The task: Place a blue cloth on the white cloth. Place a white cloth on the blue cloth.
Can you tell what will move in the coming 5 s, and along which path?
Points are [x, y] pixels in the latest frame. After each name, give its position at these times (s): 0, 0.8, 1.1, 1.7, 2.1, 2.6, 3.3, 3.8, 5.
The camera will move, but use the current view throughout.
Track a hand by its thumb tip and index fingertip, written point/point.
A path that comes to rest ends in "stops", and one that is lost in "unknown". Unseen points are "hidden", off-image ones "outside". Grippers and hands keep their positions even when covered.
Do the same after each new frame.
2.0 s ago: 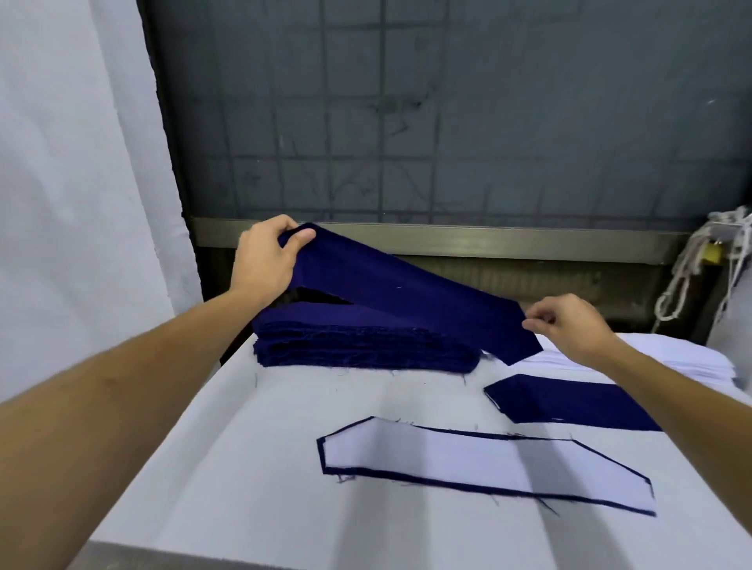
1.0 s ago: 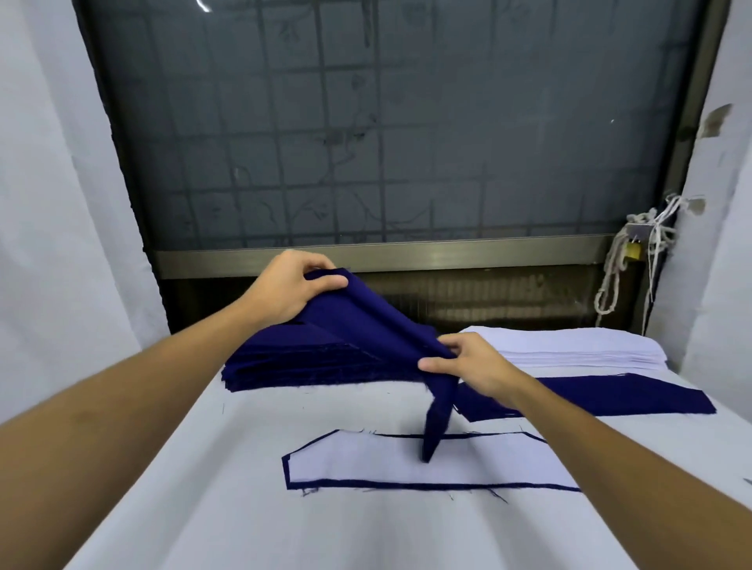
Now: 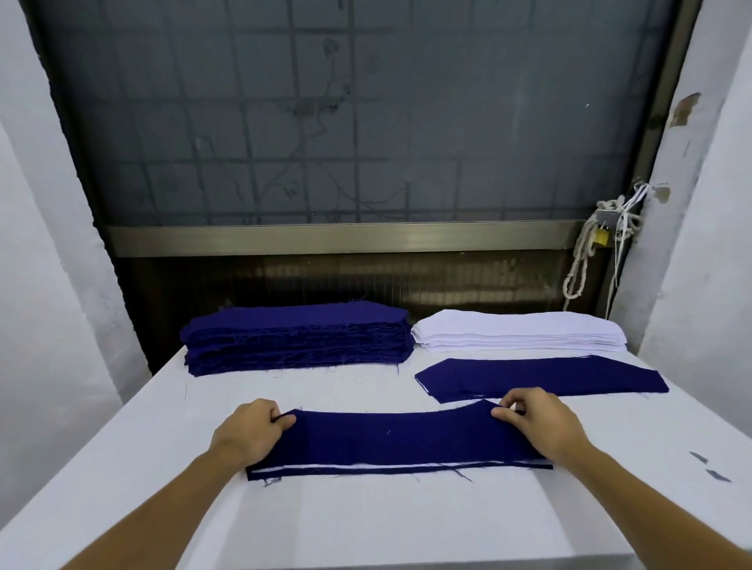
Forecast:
blue cloth piece: [394, 437] [392, 440] [386, 448] [389, 456] [419, 413] [505, 366] [516, 387] [513, 385] [536, 379]
white cloth piece: [397, 467] [397, 467] [402, 476] [405, 489] [439, 442] hidden hidden hidden hidden
blue cloth piece: [397, 471] [397, 471] [399, 479] [401, 491] [432, 448] hidden hidden hidden hidden
left hand: [290, 414]/[273, 431] [275, 433]/[271, 454] [269, 433]/[262, 455] [296, 459]/[283, 460] [324, 399]/[328, 398] [418, 341]/[417, 343] [432, 362]/[434, 354] [432, 369]/[438, 365] [233, 317]/[228, 320]
right hand: [492, 409]/[500, 414] [499, 419]/[510, 420] [509, 413]/[518, 423] [501, 427]/[517, 434] [539, 401]/[539, 410] [628, 359]/[620, 354] [637, 368]/[634, 358] [629, 364]/[617, 367] [358, 308]/[362, 302]

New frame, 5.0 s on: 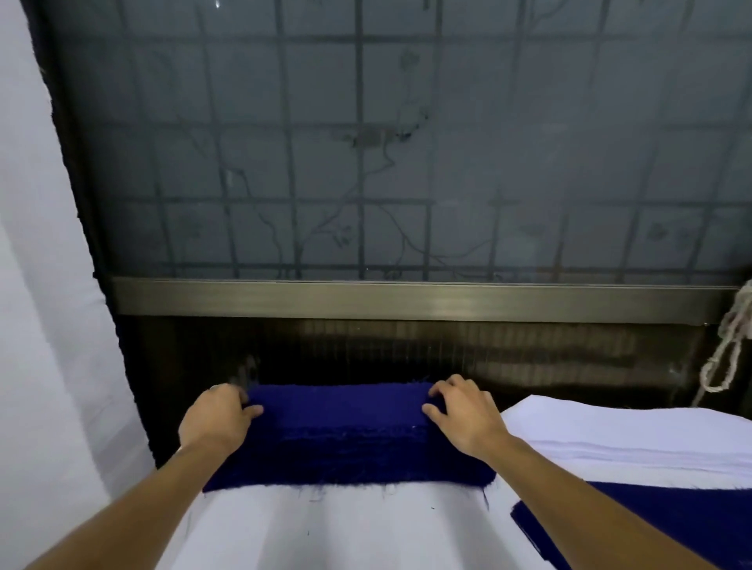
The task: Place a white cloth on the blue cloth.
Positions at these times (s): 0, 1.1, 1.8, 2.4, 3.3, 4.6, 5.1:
blue cloth piece: [347, 403] [348, 404] [349, 402] [378, 401] outside outside outside
left hand: [258, 405]/[251, 407] [306, 411]/[306, 396] [346, 382]/[338, 382] [318, 368]/[314, 376] outside outside [515, 424]/[517, 432]
right hand: [424, 399]/[428, 387] [406, 410]/[400, 386] [349, 386]/[346, 377] [447, 412]/[446, 415] outside outside [694, 502]/[685, 495]

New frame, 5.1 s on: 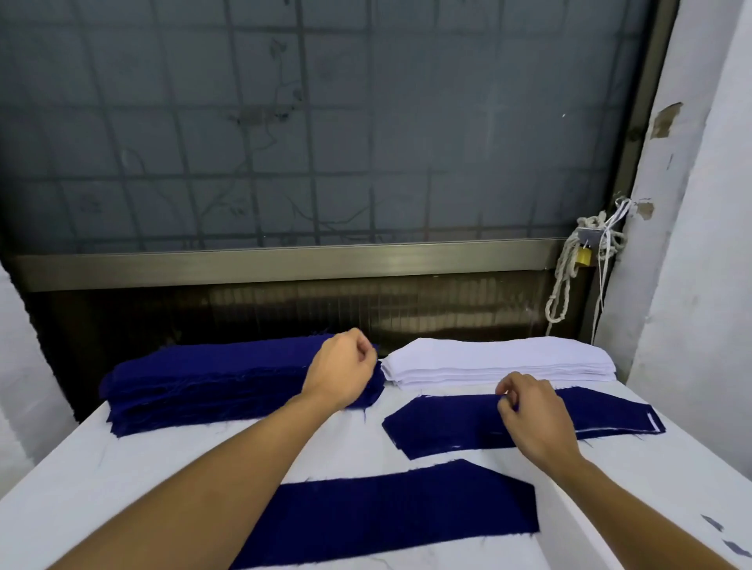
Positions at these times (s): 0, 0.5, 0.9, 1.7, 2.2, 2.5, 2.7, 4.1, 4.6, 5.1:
white cloth piece: [499, 353] [499, 353] [471, 341] [469, 335] [417, 344] [382, 402] [360, 457] [356, 514] [245, 484] [245, 484]
left hand: [374, 349]/[375, 354] [418, 345]/[406, 356] [425, 340]/[412, 345] [437, 315]/[432, 319] [339, 305]/[336, 315] [267, 359]/[263, 366] [241, 411]/[231, 423] [201, 501]/[206, 499] [199, 455]/[190, 445] [181, 352]/[176, 346]
right hand: [504, 392]/[498, 388] [476, 351]/[476, 348] [474, 353]/[475, 349] [449, 333]/[454, 345] [462, 354]/[472, 364] [469, 398]/[495, 394] [476, 436]/[499, 457] [504, 489]/[497, 492] [459, 436]/[454, 437] [346, 356]/[346, 362]

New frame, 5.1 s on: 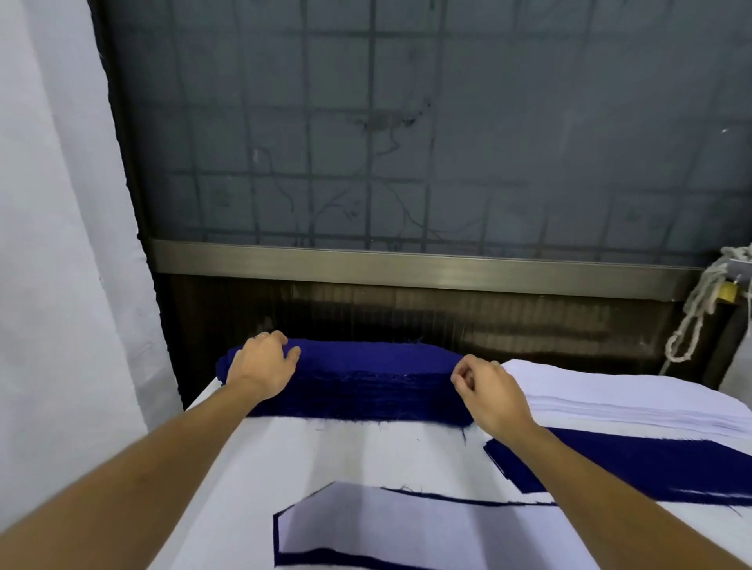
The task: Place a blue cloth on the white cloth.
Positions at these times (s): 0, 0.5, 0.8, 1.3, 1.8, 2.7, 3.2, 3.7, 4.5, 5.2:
blue cloth piece: [350, 356] [350, 356] [337, 349] [331, 349] [310, 341] [387, 366] [459, 495] [470, 553] [466, 548] [504, 532]
left hand: [294, 347]/[286, 339] [275, 349]/[267, 351] [276, 351]/[270, 347] [285, 338]/[287, 322] [297, 314]/[299, 311] [279, 313]/[279, 312] [321, 420]/[308, 439] [318, 479]/[299, 508] [321, 491]/[298, 513] [362, 476]/[354, 491]
right hand: [456, 373]/[455, 379] [403, 350]/[407, 345] [391, 350]/[392, 345] [360, 346]/[358, 327] [315, 335]/[314, 326] [490, 379]/[494, 389] [584, 491]/[624, 528] [604, 535]/[614, 548] [595, 532]/[612, 527] [648, 509]/[650, 512]

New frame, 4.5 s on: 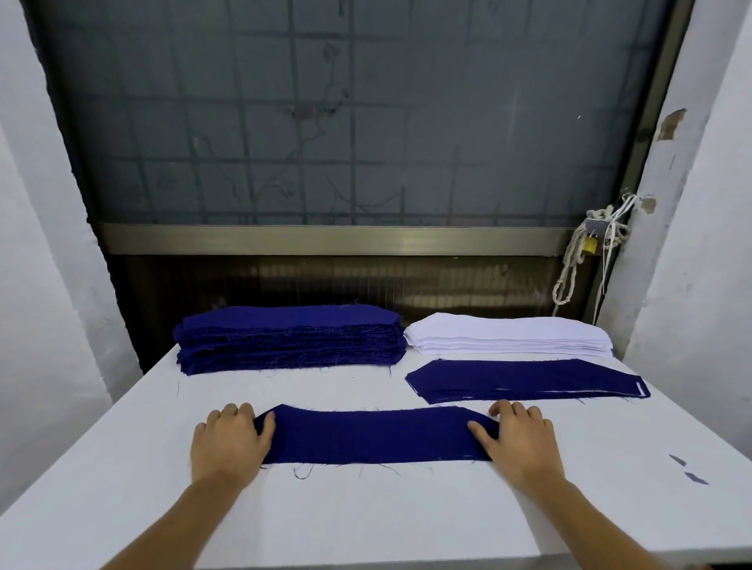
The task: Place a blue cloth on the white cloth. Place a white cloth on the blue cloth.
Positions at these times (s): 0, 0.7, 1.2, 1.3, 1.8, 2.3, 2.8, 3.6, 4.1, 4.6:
blue cloth piece: [376, 435] [402, 421] [497, 371] [506, 370] [512, 384] [508, 383] [507, 382] [528, 378] stops
left hand: [267, 414]/[249, 433] [301, 399]/[294, 411] [403, 342]/[404, 347] [415, 342]/[416, 347] [425, 360]/[424, 358] [424, 366]/[428, 364] [429, 364]/[432, 363] [241, 312]/[232, 308] [237, 317]/[232, 321] [247, 311]/[253, 298]
right hand: [475, 420]/[491, 418] [512, 399]/[512, 400] [611, 359]/[610, 356] [622, 360]/[621, 358] [628, 372]/[629, 373] [613, 370]/[608, 365] [609, 370]/[599, 373] [369, 309]/[372, 302] [363, 318]/[369, 308] [335, 314]/[329, 291]

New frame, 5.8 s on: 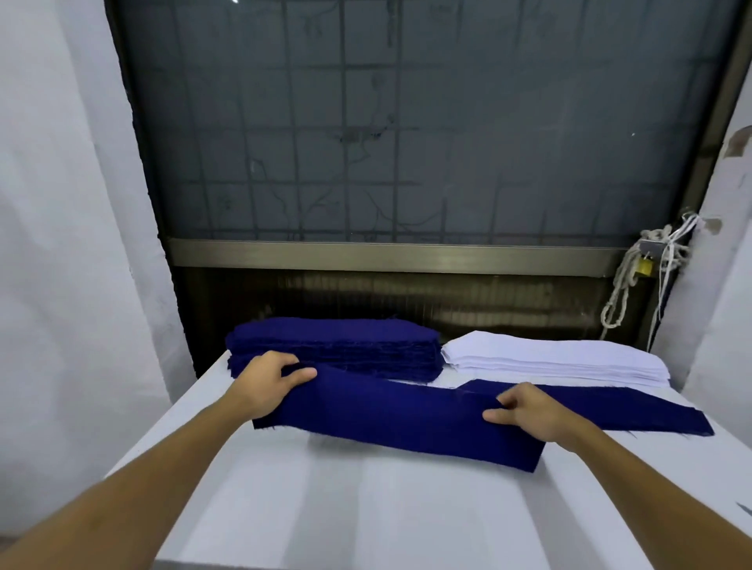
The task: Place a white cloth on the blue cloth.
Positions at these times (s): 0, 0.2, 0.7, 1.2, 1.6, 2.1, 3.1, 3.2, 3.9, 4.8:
blue cloth piece: [399, 414] [404, 445] [413, 462] [421, 461] [502, 444] stops
white cloth piece: [558, 351] [558, 351] [558, 351] [558, 351] [558, 351] [558, 351] [553, 338] [553, 337] [438, 359] [416, 453]
left hand: [314, 371]/[305, 385] [310, 410]/[294, 431] [300, 442]/[305, 434] [320, 419]/[316, 408] [423, 337]/[421, 337] [460, 330]/[454, 340] [477, 315]/[477, 320] [471, 309]/[473, 315] [347, 318]/[346, 329] [313, 424]/[300, 444]
right hand: [485, 418]/[511, 428] [508, 441]/[521, 458] [530, 455]/[539, 461] [535, 437]/[537, 433] [532, 370]/[532, 368] [512, 343]/[515, 340] [489, 323]/[490, 321] [494, 322]/[494, 322] [505, 373]/[514, 388] [530, 447]/[524, 448]

